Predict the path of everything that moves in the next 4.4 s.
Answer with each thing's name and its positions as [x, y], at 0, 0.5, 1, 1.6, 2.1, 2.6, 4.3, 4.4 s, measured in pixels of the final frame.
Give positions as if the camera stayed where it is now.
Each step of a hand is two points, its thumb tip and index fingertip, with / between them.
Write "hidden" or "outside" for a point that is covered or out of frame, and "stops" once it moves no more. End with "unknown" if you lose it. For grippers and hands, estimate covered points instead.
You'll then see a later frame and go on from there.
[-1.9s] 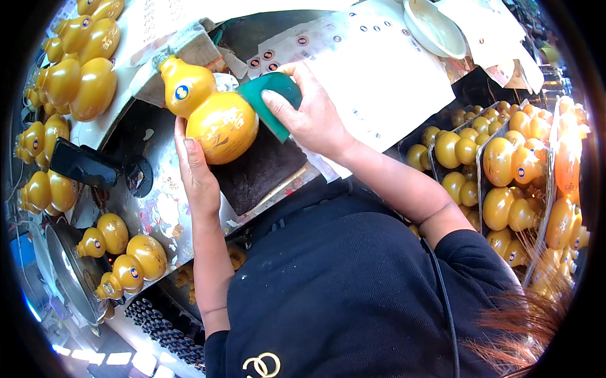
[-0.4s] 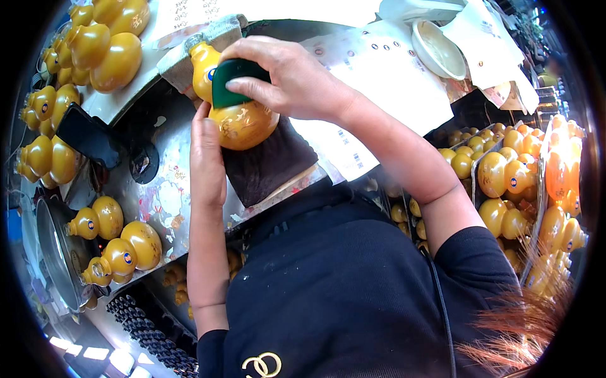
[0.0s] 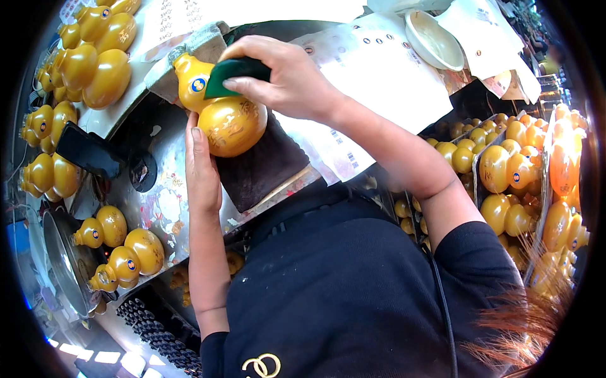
green rubber squeegee: [235, 76] [259, 110] [314, 101] [392, 170] [387, 179] [413, 175] [307, 149] [306, 149]
small barcode decal: hidden hidden hidden [374, 141] [370, 146] [391, 143] [239, 143] [240, 142]
left hand: [194, 127]/[199, 108] [184, 132]/[196, 110] [232, 154]/[180, 114] [227, 140]/[201, 110] [231, 143]/[192, 116] [243, 146]/[194, 113] [233, 145]/[199, 109] [233, 146]/[199, 110]
right hand: [230, 90]/[230, 62] [260, 120]/[276, 90] [321, 84]/[314, 81] [384, 131]/[379, 124] [384, 140]/[379, 151] [398, 143]/[397, 146] [246, 140]/[246, 92] [247, 140]/[246, 93]

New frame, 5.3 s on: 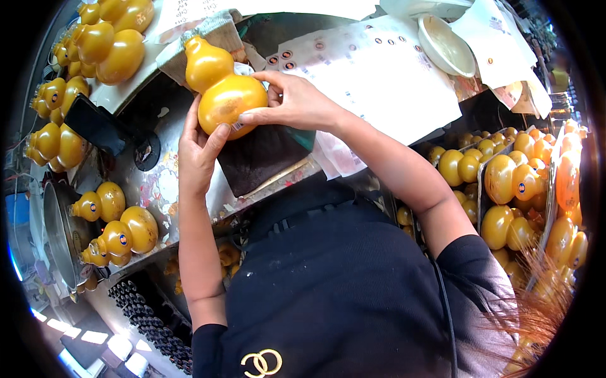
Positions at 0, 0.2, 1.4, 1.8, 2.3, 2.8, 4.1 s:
green rubber squeegee: [303, 138] [303, 136] [305, 116] [314, 116] [308, 139] [305, 140] [300, 112]
small barcode decal: [239, 125] [238, 125] [233, 128] [222, 110] [240, 128] stops
left hand: [228, 124]/[206, 94] [230, 126]/[204, 94] [247, 140]/[186, 89] [237, 137]/[183, 90] [223, 127]/[198, 97] [217, 117]/[207, 98] [203, 126]/[201, 96]
right hand: [245, 122]/[254, 80] [247, 124]/[254, 78] [256, 78]/[257, 99] [266, 60]/[256, 105] [241, 113]/[260, 85] [242, 111]/[255, 84] [287, 73]/[275, 83]

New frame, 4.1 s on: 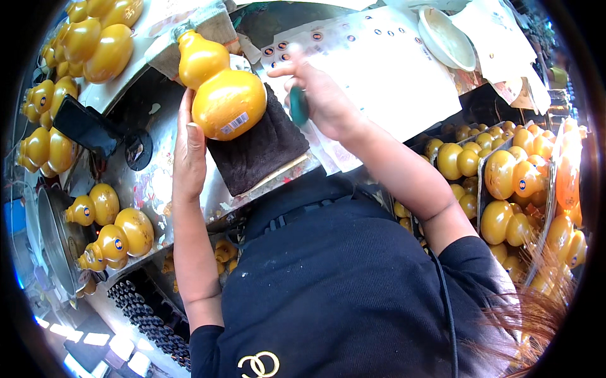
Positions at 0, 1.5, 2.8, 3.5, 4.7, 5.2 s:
green rubber squeegee: [298, 105] [254, 164] [287, 75] [279, 81] [238, 66] [221, 119]
left hand: [197, 122]/[194, 90] [204, 108]/[201, 87] [212, 98]/[183, 80] [199, 87]/[193, 75] [183, 88]/[194, 73] [196, 102]/[200, 81]
right hand: [285, 64]/[273, 74] [257, 164]/[248, 151] [285, 59]/[275, 53] [277, 78]/[291, 59] [232, 71]/[230, 46] [238, 150]/[216, 139]

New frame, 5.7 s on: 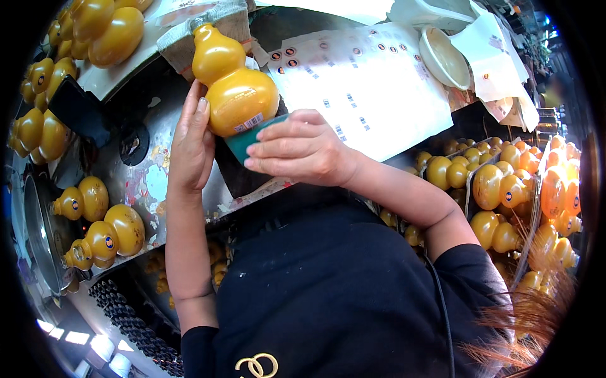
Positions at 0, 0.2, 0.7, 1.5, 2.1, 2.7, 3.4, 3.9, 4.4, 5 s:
yellow gourd-shaped bottle: [233, 85] [233, 86] [230, 87] [231, 98] [119, 319] [171, 259] [176, 258] stops
green rubber squeegee: [252, 141] [257, 155] [272, 113] [307, 54] [272, 78] [233, 177] [214, 175] [222, 179] [225, 186] [321, 135]
yellow gourd-shaped bottle: hidden hidden hidden hidden [184, 286] [184, 286] [186, 285] [184, 294] [106, 352] [34, 237]
left hand: [203, 99]/[206, 78] [202, 100]/[205, 80] [207, 99]/[202, 80] [196, 44]/[206, 42] [105, 341]/[93, 329] [169, 265]/[164, 265] [186, 289]/[185, 294] [180, 300]/[180, 301] outside [35, 242]/[31, 238]
right hand: [269, 161]/[255, 162] [276, 164]/[267, 164] [270, 126]/[282, 96] [312, 44]/[307, 40] [269, 66]/[259, 62] [222, 171]/[218, 155] [197, 170]/[196, 148] [206, 173]/[206, 155] [214, 176]/[212, 167] [321, 122]/[314, 114]

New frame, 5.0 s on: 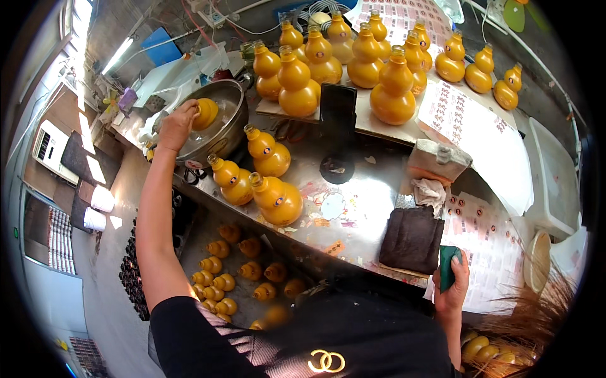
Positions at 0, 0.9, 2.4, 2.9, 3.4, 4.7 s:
green rubber squeegee: [448, 266] [443, 256] [455, 308] [458, 309] [461, 310] hidden
yellow gourd-shaped bottle: [202, 113] [182, 125] [430, 203] [430, 203] [428, 202] [434, 204]
small barcode decal: hidden hidden [469, 278] [459, 304] [467, 267] [422, 227]
left hand: [195, 115]/[195, 110] [177, 118]/[174, 113] unknown
right hand: [454, 258]/[453, 251] [451, 251]/[448, 239] [471, 283]/[474, 267] [458, 313]/[465, 304] [468, 273]/[464, 265] [431, 252]/[424, 235]

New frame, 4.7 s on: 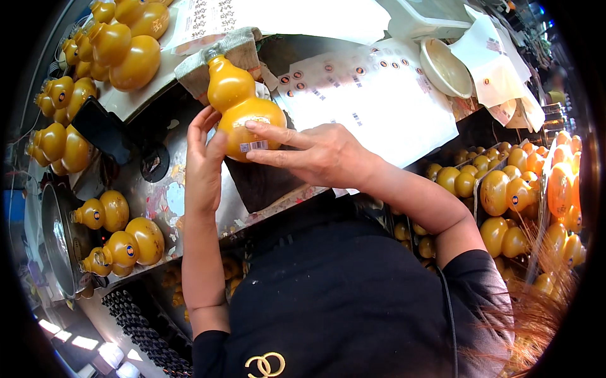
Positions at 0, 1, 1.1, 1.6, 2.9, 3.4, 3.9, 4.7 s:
green rubber squeegee: hidden [314, 154] [316, 156] [325, 167] [312, 160] [319, 161] [318, 164] [311, 158]
left hand: [228, 132]/[211, 106] [230, 126]/[221, 108] [231, 130]/[220, 108] [241, 144]/[218, 109] [232, 128]/[216, 107] [251, 149]/[218, 108] [248, 147]/[216, 108] [232, 126]/[215, 105]
right hand: [293, 158]/[260, 154] [256, 119]/[268, 106] [257, 120]/[267, 103] [268, 145]/[270, 98] [258, 121]/[261, 105] [265, 137]/[267, 98] [265, 146]/[267, 92] [257, 127]/[267, 90]

